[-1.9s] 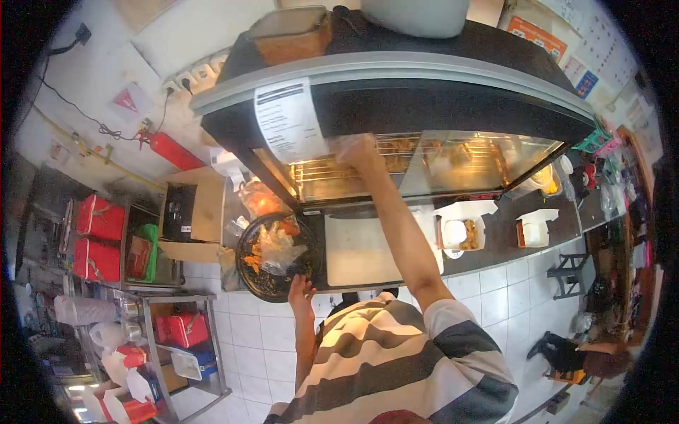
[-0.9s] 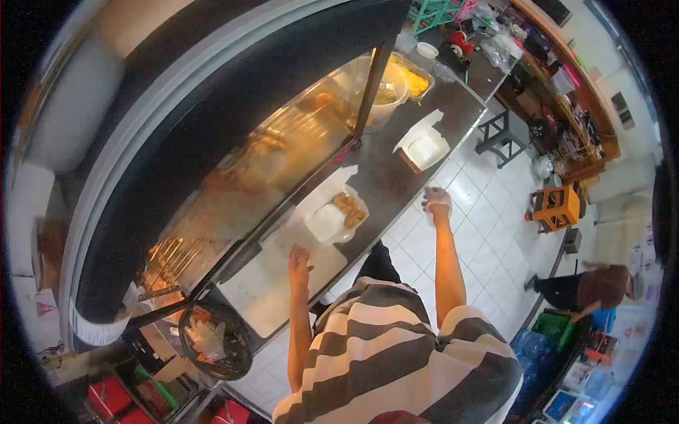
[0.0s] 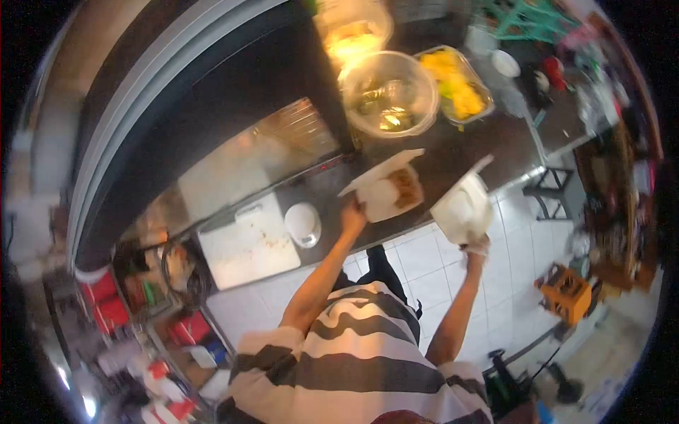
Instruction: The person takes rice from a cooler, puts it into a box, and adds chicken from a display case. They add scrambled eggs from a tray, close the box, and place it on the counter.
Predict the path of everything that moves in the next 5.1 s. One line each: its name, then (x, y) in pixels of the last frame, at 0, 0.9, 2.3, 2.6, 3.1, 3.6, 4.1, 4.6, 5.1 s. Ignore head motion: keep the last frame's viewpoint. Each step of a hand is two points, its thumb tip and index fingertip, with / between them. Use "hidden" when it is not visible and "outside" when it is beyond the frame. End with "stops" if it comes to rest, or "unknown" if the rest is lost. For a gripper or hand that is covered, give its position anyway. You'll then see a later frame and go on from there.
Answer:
white takeout box with rice: (463, 209) (311, 211) (284, 224) stops
left hand: (366, 203)/(358, 194) (229, 296)/(232, 290) (210, 311)/(213, 305) (211, 309)/(214, 303) (206, 310)/(208, 304) (207, 326)/(209, 320) (200, 321)/(203, 315) stops
right hand: (463, 235)/(471, 231) (312, 237)/(318, 231) (308, 265)/(305, 244) (311, 269)/(307, 245) (139, 233)/(135, 217) (132, 194)/(126, 172) (132, 180)/(130, 156) (128, 182)/(123, 163) (126, 207)/(123, 193)

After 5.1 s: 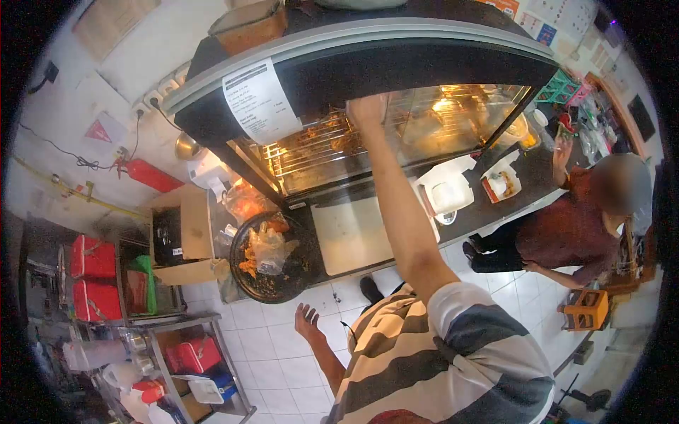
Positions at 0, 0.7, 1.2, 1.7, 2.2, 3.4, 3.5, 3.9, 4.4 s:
printed paper receipt: (261, 102) (261, 102) (290, 116) (536, 186) (538, 205) (571, 160) stops
handful of fried chicken pieces: hidden (453, 206) (464, 192) (464, 192) (464, 192) (460, 185) (460, 185) (457, 193) (460, 185)
left hand: (299, 311)/(302, 304) (240, 187)/(217, 178) (277, 153)/(262, 150) (527, 183)/(524, 178) (538, 200)/(536, 197) (436, 202)/(427, 199) (436, 201)/(427, 199) (438, 205)/(430, 201) (437, 208)/(428, 205)
right hand: (347, 93)/(355, 78) (460, 190)/(450, 189) (480, 187)/(480, 177) (505, 231)/(501, 229) (519, 232)/(510, 234) (463, 192)/(462, 184) (462, 189)/(464, 182) (456, 197)/(457, 191) (463, 190)/(465, 187)

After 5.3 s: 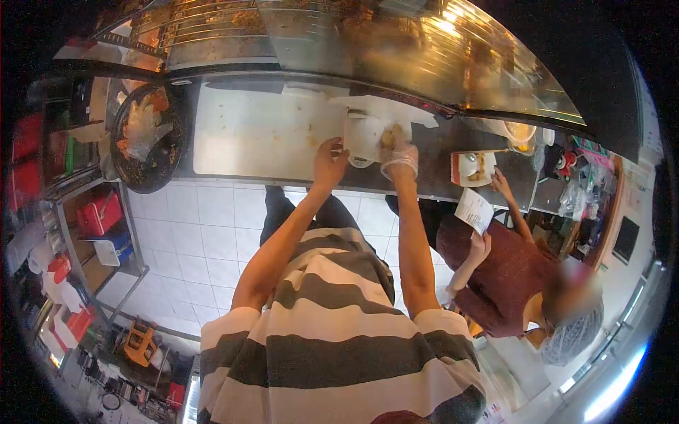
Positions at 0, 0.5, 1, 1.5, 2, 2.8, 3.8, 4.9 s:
white takeout box with rice: (375, 135) (377, 136) (377, 136) (375, 136) (376, 137) (378, 139) (410, 163) (432, 175)
handful of fried chicken pieces: (390, 137) (390, 140) (391, 141) (387, 144) (389, 141) (394, 142) (427, 173) (442, 180)
sliding glass door: (355, 45) (355, 45) (355, 45) (355, 45) (355, 45) (355, 45) (355, 45) (346, 33)
left hand: (347, 152)/(340, 140) (348, 152)/(341, 139) (345, 152)/(337, 139) (347, 149)/(341, 135) (346, 151)/(343, 138) (339, 149)/(333, 136) (385, 153)/(385, 147) (265, 41)/(259, 24)
right hand: (389, 147)/(394, 140) (390, 150)/(392, 148) (397, 157)/(399, 153) (384, 147)/(390, 137) (391, 146)/(396, 140) (433, 160)/(438, 152) (418, 228)/(421, 223) (375, 206)/(378, 199)

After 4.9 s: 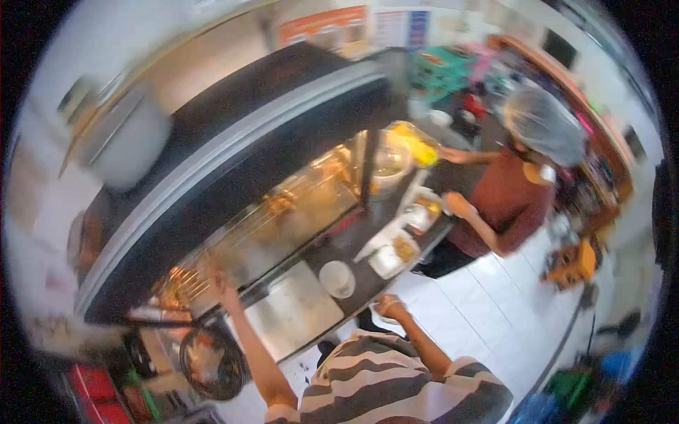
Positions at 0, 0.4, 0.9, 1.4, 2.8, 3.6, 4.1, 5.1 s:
sliding glass door: (265, 235) (229, 250) (217, 265) (209, 281) (203, 281) stops
left hand: (227, 276)/(218, 269) (193, 298)/(184, 294) (198, 309)/(194, 304) (177, 315)/(179, 309) (211, 364)/(214, 350) (192, 345)/(192, 343) (279, 336)/(277, 331) (349, 329)/(351, 332)
right hand: (376, 308)/(377, 302) (406, 316)/(406, 313) (405, 313)/(407, 310) (331, 318)/(317, 297) (207, 377)/(202, 356) (384, 345)/(385, 341) (397, 353)/(400, 351) (447, 321)/(445, 324)

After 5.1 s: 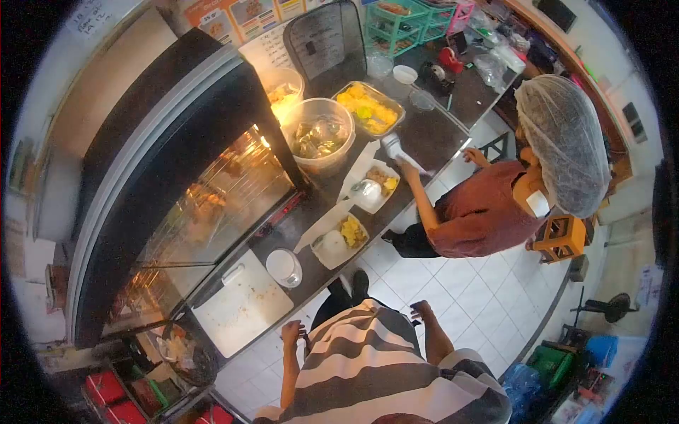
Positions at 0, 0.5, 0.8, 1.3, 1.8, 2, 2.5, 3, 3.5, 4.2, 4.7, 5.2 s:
left hand: (300, 320)/(303, 321) (316, 278)/(319, 277) (324, 266)/(325, 265) (321, 263)/(317, 264) (342, 240)/(337, 238) (358, 265)/(349, 268) (368, 303)/(365, 306) (338, 300)/(330, 303) (344, 288)/(339, 290) (347, 288)/(337, 291) (342, 289)/(336, 292) (344, 286)/(334, 286)
right hand: (410, 305)/(409, 308) (399, 278)/(396, 279) (416, 236)/(414, 234) (449, 196)/(446, 195) (458, 203)/(455, 204) (466, 209)/(464, 212) (457, 228)/(454, 231) (430, 224)/(433, 223) (401, 217)/(414, 204) (444, 277)/(451, 274) (435, 266)/(439, 264) (432, 273)/(431, 272)

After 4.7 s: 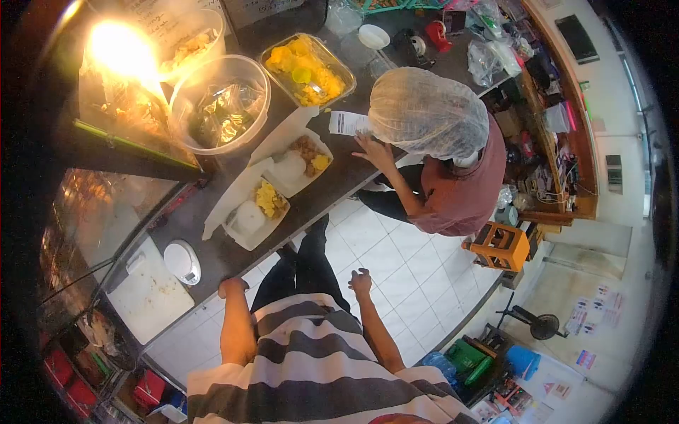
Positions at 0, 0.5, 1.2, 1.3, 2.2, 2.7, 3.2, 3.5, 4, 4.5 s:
left hand: (246, 287)/(239, 288) (246, 287)/(237, 283) (245, 286)/(237, 284) (245, 286)/(237, 284) (243, 286)/(239, 284) (243, 286)/(238, 283) (246, 286)/(236, 281) (244, 287)/(241, 286) (240, 306)/(238, 312) (226, 319)/(230, 319)
right hand: (353, 273)/(359, 270) (348, 281)/(347, 279) (348, 283)/(348, 281) (349, 282)/(349, 281) (361, 283)/(362, 280) (366, 278)/(365, 276) (365, 269)/(366, 268) (356, 262)/(357, 260) (347, 265)/(346, 263) (348, 267)/(347, 266)

